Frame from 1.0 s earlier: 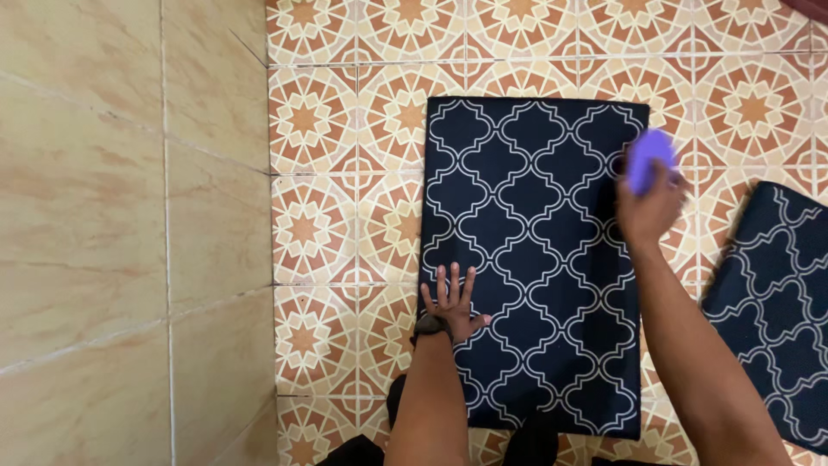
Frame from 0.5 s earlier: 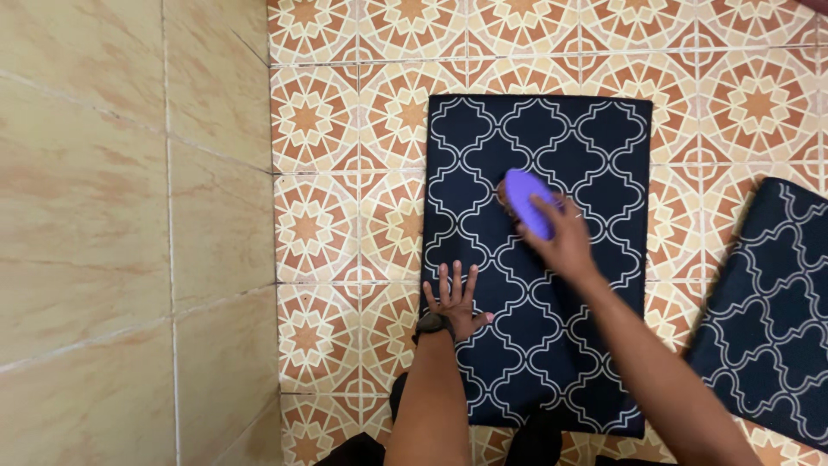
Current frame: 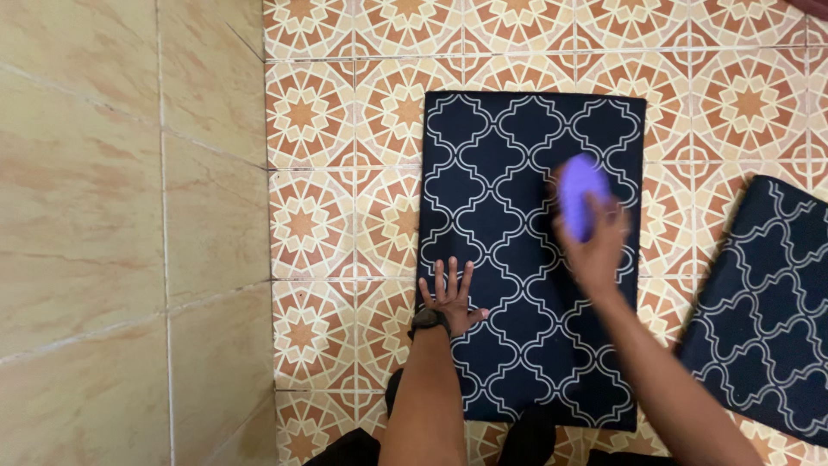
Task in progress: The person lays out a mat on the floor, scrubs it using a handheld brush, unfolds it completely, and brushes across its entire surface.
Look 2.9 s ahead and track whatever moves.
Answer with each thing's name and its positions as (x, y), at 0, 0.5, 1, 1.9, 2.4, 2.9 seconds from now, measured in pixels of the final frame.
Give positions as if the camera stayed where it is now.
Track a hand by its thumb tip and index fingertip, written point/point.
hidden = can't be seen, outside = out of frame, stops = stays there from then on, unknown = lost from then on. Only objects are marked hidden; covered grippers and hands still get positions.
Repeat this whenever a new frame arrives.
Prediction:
purple scrub brush: (582, 197) (619, 204) (571, 264) (597, 209) (518, 211) (574, 169)
right hand: (559, 221)/(590, 193) (595, 224)/(629, 200) (557, 288)/(578, 258) (580, 232)/(605, 201) (510, 243)/(511, 205) (552, 197)/(579, 164)

